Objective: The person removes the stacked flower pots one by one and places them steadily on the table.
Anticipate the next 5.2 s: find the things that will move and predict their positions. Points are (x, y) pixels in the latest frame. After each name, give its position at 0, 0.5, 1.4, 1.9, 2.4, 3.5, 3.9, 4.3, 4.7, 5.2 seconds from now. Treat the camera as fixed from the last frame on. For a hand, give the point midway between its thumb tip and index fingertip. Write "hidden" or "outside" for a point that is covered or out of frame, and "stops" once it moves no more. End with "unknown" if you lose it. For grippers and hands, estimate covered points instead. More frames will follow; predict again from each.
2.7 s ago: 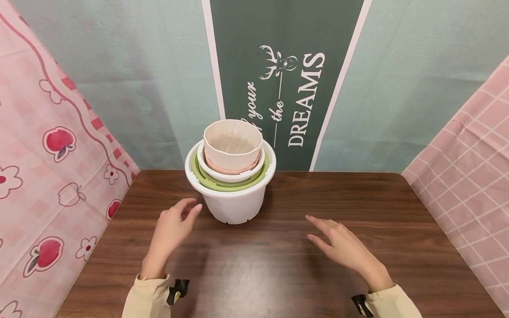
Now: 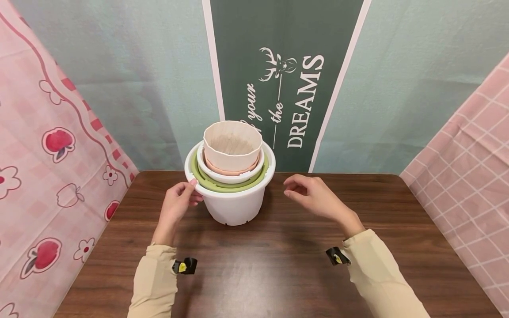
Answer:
right hand: (290, 192) (285, 182) (276, 167) (274, 159) (271, 151) (263, 146) stops

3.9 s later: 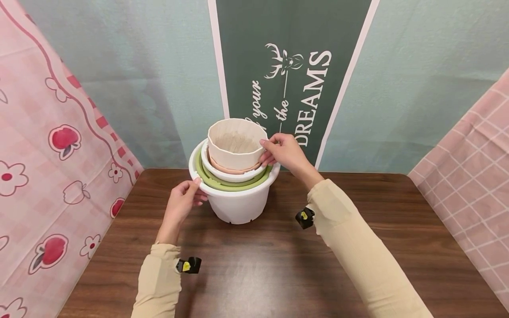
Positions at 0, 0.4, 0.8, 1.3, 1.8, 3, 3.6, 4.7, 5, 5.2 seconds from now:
cream faceted flower pot: (237, 146) (238, 146) (239, 146) (239, 145) (240, 143) (246, 136) (252, 131) (275, 121) (285, 122) (295, 122)
right hand: (267, 145) (268, 147) (269, 148) (269, 148) (272, 147) (282, 137) (289, 134) (312, 125) (321, 126) (330, 127)

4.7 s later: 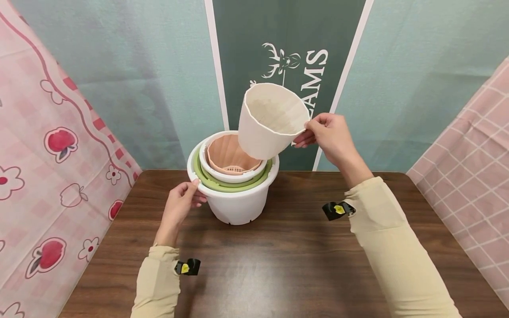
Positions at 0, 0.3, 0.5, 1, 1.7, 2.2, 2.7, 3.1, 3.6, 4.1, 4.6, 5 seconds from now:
cream faceted flower pot: (272, 121) (282, 122) (292, 122) (306, 124) (307, 140) (303, 157) (296, 169) (292, 173) (289, 174) (289, 172) (289, 170) (287, 167)
right hand: (310, 125) (319, 126) (328, 127) (340, 133) (339, 147) (332, 164) (324, 175) (319, 179) (317, 180) (315, 178) (311, 176) (310, 175)

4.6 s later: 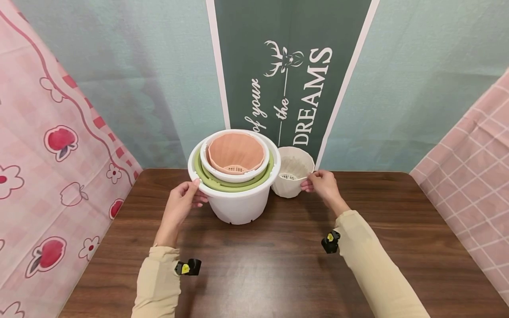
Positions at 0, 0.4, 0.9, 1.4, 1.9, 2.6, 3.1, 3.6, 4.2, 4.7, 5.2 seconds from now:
right hand: (314, 176) (312, 175) (312, 174) (313, 171) (310, 166) (299, 160) (293, 157) (287, 155) (278, 155) (272, 155) (270, 156)

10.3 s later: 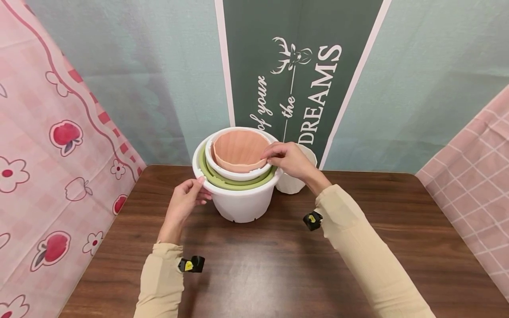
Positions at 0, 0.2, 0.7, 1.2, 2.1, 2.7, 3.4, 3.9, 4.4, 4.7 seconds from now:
peach faceted flower pot: (241, 151) (241, 151) (241, 150) (241, 150) (243, 146) (245, 141) (248, 136) (250, 134) (255, 130) (256, 130)
right hand: (270, 160) (269, 160) (268, 160) (269, 159) (272, 152) (276, 146) (282, 140) (285, 137) (291, 134) (293, 132)

